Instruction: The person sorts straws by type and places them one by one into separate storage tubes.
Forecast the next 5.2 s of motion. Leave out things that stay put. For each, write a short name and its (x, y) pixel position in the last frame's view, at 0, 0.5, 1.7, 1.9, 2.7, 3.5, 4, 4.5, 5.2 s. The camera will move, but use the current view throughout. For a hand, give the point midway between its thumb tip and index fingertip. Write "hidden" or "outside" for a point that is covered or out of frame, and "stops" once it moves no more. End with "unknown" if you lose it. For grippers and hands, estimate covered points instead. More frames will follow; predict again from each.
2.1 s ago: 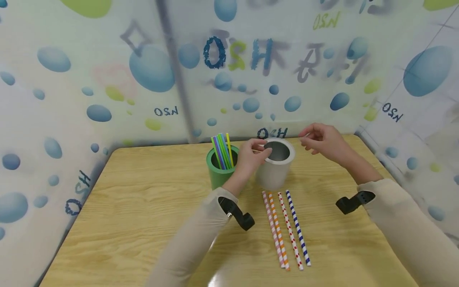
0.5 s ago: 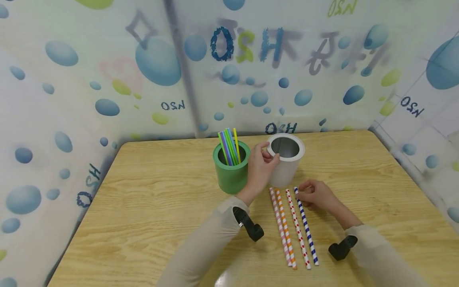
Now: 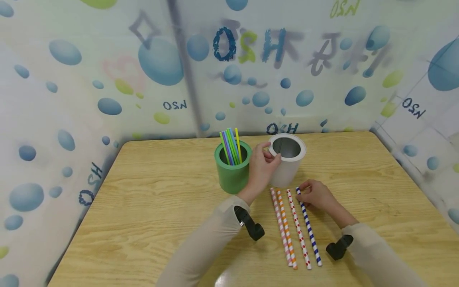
blue and white striped straw: (309, 226) (314, 209) (304, 123) (298, 118) (282, 137) (278, 140) stops
right hand: (295, 193) (303, 174) (303, 88) (298, 83) (280, 114) (276, 131) (276, 132) (284, 134) (300, 162)

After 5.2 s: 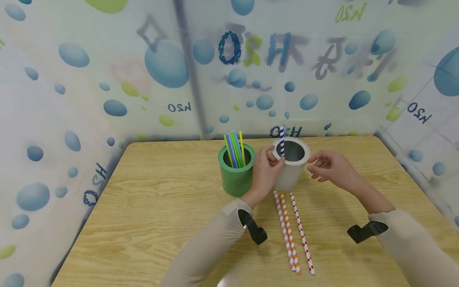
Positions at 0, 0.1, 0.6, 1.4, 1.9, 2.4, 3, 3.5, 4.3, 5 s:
white straw with red hearts: (302, 233) (302, 233) (302, 233) (301, 233) (297, 233) (300, 231) (304, 214) (313, 193) (307, 135) (299, 127)
right hand: (304, 166) (305, 171) (295, 191) (289, 196) (289, 197) (290, 193) (301, 176) (311, 154) (307, 96) (300, 93)

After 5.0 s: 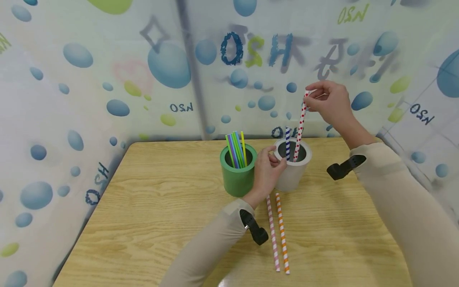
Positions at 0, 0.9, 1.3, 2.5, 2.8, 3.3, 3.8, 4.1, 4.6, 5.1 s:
white straw with red hearts: (301, 128) (293, 142) stops
right hand: (302, 94) (290, 127) (288, 129) (300, 137) (302, 153) (299, 178) (286, 195) (281, 203) (276, 201) (274, 201)

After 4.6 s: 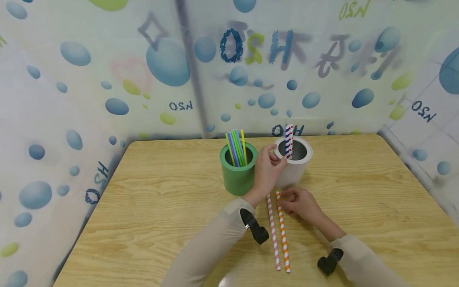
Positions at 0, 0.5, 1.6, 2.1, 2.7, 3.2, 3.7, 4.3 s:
orange and white striped straw: (283, 231) (283, 232) (286, 231) (291, 225) (301, 208) (309, 183) (312, 143) (305, 118)
right hand: (276, 200) (275, 200) (273, 200) (278, 192) (294, 178) (304, 153) (311, 113) (308, 88)

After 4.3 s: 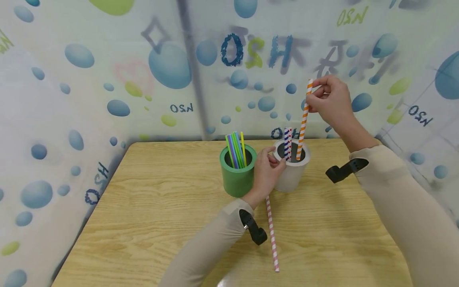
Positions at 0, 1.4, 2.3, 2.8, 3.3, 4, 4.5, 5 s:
orange and white striped straw: (304, 120) (296, 145) stops
right hand: (307, 92) (293, 136) (294, 139) (299, 149) (290, 172) (275, 199) (269, 201) (269, 203)

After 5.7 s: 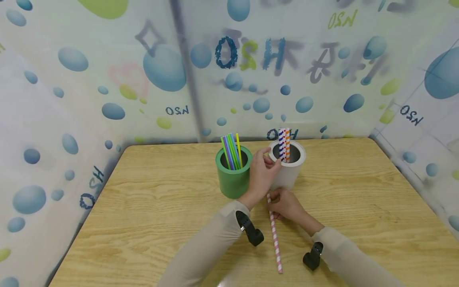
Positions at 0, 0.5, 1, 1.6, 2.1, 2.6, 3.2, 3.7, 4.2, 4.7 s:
pink and white striped straw: (274, 233) (277, 233) (279, 227) (284, 216) (292, 205) (301, 181) (302, 154) (305, 132) (303, 124) (301, 133)
right hand: (264, 205) (264, 205) (269, 196) (279, 187) (289, 175) (300, 154) (304, 127) (306, 104) (305, 96) (301, 113)

